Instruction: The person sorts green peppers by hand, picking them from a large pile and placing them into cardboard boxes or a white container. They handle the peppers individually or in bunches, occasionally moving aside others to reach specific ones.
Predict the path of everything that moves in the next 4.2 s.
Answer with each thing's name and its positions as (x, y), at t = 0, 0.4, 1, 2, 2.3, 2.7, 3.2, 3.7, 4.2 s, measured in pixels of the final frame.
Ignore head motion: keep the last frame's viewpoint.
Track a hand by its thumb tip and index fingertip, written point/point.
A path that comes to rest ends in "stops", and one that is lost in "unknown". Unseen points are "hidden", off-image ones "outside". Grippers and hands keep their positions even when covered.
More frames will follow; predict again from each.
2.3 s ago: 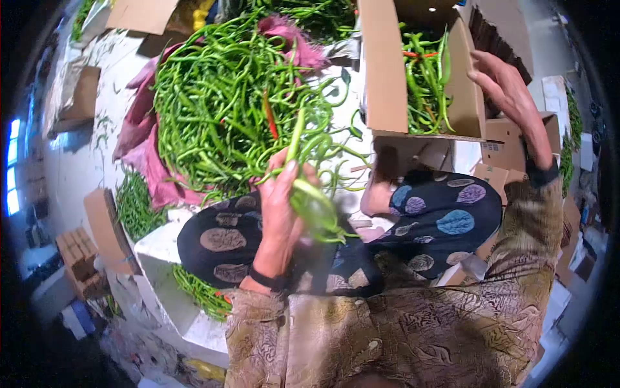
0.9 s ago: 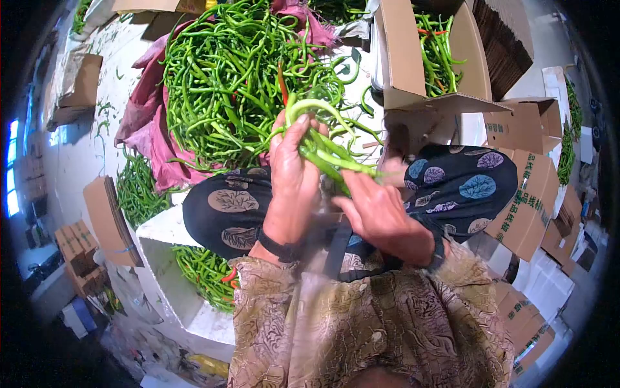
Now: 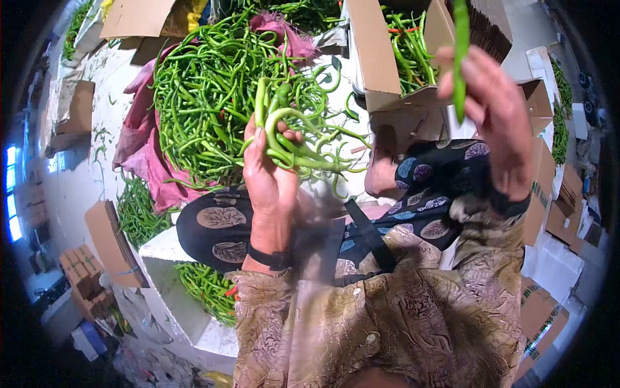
bunch of green peppers: (279, 131) (294, 132) (297, 133) (295, 126) (297, 123) (318, 118) (317, 131) (330, 130) (350, 127)
curved pale green pepper: (276, 118) (292, 121) (303, 128) (512, 10) (451, 50) hidden hidden hidden hidden
left hand: (256, 132)/(261, 112) (266, 134)/(279, 110) (283, 134)/(287, 112) (289, 137)/(290, 114) (292, 135)/(291, 114) (314, 140)/(306, 105) (314, 143)/(305, 115) (321, 150)/(305, 120) (350, 169)/(333, 134)
right hand: (464, 61)/(439, 56) (360, 146)/(362, 109) (324, 181)/(330, 164) (502, 16)/(497, 6) (474, 36)/(465, 24) (380, 173)/(370, 155) (348, 175)/(344, 148) (345, 143)/(332, 143) (366, 113)/(339, 117)

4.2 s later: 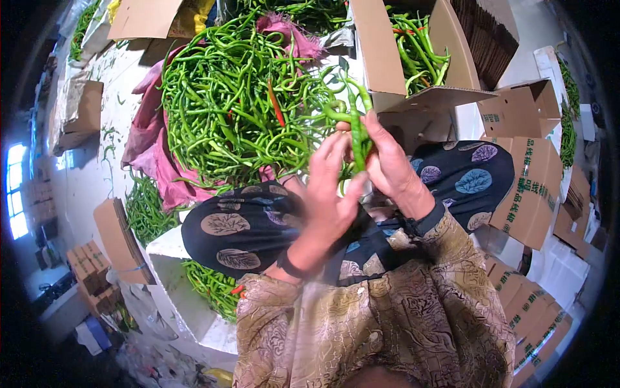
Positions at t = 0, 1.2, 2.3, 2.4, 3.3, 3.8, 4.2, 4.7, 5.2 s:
bunch of green peppers: (355, 128) (345, 141) (426, 52) (426, 52) hidden hidden hidden hidden hidden
long red pepper: (276, 106) (276, 106) (276, 106) (276, 106) (276, 106) (276, 106) (278, 91) (259, 95) (192, 154)
left hand: (354, 171)/(337, 136) (329, 160)/(336, 143) (214, 157)/(217, 151) (218, 163)/(220, 155) (265, 164)/(256, 161) (269, 132)/(263, 124) (279, 102)/(272, 94) (249, 88)/(256, 86) (178, 148)/(185, 140)
right hand: (370, 114)/(343, 119) (340, 176)/(338, 148) (485, 53)/(478, 57) (485, 52)/(477, 55) (331, 150)/(329, 153) (311, 126)/(311, 129) (295, 123)/(296, 122) (291, 88)/(289, 102) (307, 101)/(300, 107)

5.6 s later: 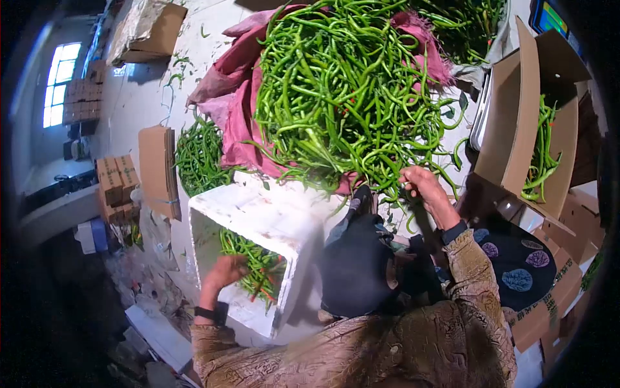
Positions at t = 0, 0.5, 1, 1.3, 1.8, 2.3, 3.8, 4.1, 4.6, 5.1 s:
yellowish green pepper: hidden hidden hidden hidden (340, 49) (240, 255) hidden hidden hidden hidden
bunch of long green peppers: hidden hidden hidden hidden hidden hidden (333, 114) (317, 116) (402, 259) (415, 227)
long green pepper: hidden hidden hidden hidden hidden hidden (360, 71) (368, 29) (518, 152) (482, 167)
left hand: (246, 272)/(245, 261) (283, 124)/(271, 121) (295, 119)/(276, 116) (308, 131)/(296, 126) (325, 45)/(329, 42) (243, 252)/(239, 242) (340, 110)/(344, 110) (305, 104)/(323, 95) (380, 253)/(400, 259) (415, 226)/(442, 187)
right hand: (407, 171)/(402, 175) (362, 148)/(360, 146) (316, 135)/(326, 126) (328, 144)/(328, 137) (359, 149)/(350, 141) (366, 146)/(366, 141) (371, 158)/(369, 135) (429, 160)/(421, 147) (441, 267)/(421, 236) (482, 253)/(474, 231)

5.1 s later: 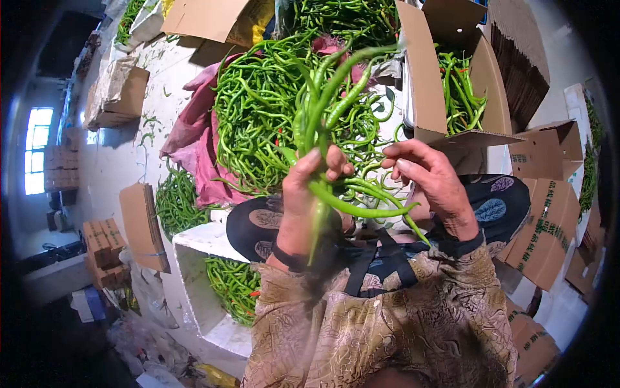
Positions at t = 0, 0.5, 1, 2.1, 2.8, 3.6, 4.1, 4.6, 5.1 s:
bunch of long green peppers: (320, 155) (345, 155) (343, 149) (338, 148) (354, 139) (334, 134) (311, 125) (330, 134) (345, 139)
long green pepper: (331, 87) (361, 113) (451, 128) (451, 92) hidden hidden hidden hidden hidden
small bunch of slender green peppers: hidden hidden hidden (368, 190) (381, 165) (400, 138) (422, 141) (443, 123) (499, 61)
olive green pepper: hidden hidden hidden hidden hidden (307, 120) (289, 109) (301, 108) (321, 113)
left hand: (313, 149)/(332, 125) (360, 171)/(364, 157) (344, 156)/(352, 141) (318, 158)/(351, 140) (365, 157)/(372, 140) (343, 147)/(348, 142) (314, 140)/(325, 130) (339, 150)/(340, 130) (352, 159)/(354, 139)
right hand: (399, 165)/(386, 154) (400, 138)/(393, 130) (445, 135)/(454, 140) (372, 199)/(369, 198) (376, 142)/(368, 142) (402, 124)/(387, 122) (428, 130)/(402, 117) (438, 139)/(427, 124) (501, 90)/(497, 76)

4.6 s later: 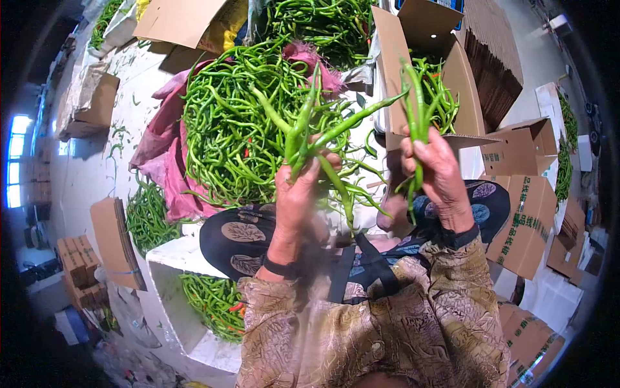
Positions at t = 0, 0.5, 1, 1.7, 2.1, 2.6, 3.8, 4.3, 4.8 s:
bunch of long green peppers: (305, 144) (321, 148) (353, 160) (335, 159) (351, 158) (366, 149) (358, 180) (381, 179) (373, 183)
small bunch of slender green peppers: (418, 128) (476, 67) (434, 98) (434, 98) (434, 98) (434, 98) hidden hidden hidden
olive green pepper: (275, 116) (296, 121) (344, 132) (324, 127) (345, 128) (246, 145) hidden hidden hidden
left hand: (316, 159)/(316, 139) (329, 169)/(331, 148) (342, 181)/(352, 150) (345, 178)/(339, 152) (351, 170)/(338, 141) (271, 150)/(271, 137) (303, 171)/(314, 168) (361, 202)/(352, 177) (333, 197)/(338, 188)
right hand: (417, 145)/(404, 131) (480, 95)/(476, 81) (399, 111)/(389, 99) (379, 152)/(378, 139) (350, 149)/(339, 147) (377, 133)/(363, 133) (357, 163)/(343, 169) (393, 163)/(367, 156) (399, 149)/(377, 148)

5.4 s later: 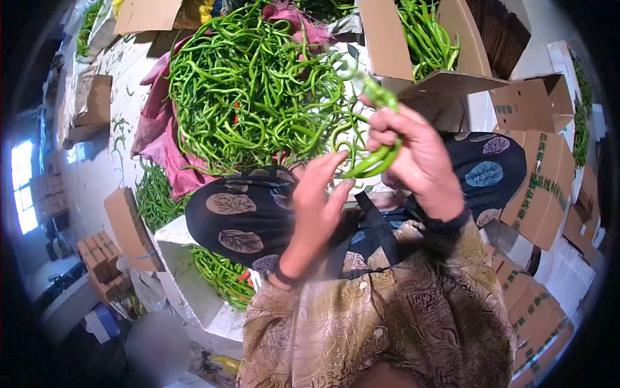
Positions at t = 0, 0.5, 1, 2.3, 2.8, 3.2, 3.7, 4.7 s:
curved light green pepper: hidden hidden hidden (210, 150) (212, 142) (159, 244) hidden hidden
slender green pepper: hidden hidden hidden (233, 151) (230, 144) (264, 105) (303, 77) (289, 51)
left hand: (341, 175)/(342, 155) (192, 168)/(195, 156) (227, 158)/(226, 156) (205, 146)/(214, 134) (214, 138)/(213, 121) (174, 250)/(170, 240) (225, 152)/(224, 145) (270, 99)/(256, 88)
right hand: (391, 109)/(371, 97) (431, 52)/(433, 26) (307, 139)/(309, 133) (267, 109)/(266, 114) (240, 142)/(241, 147) (273, 120)/(269, 122) (296, 93)/(294, 99) (278, 75)/(277, 71)

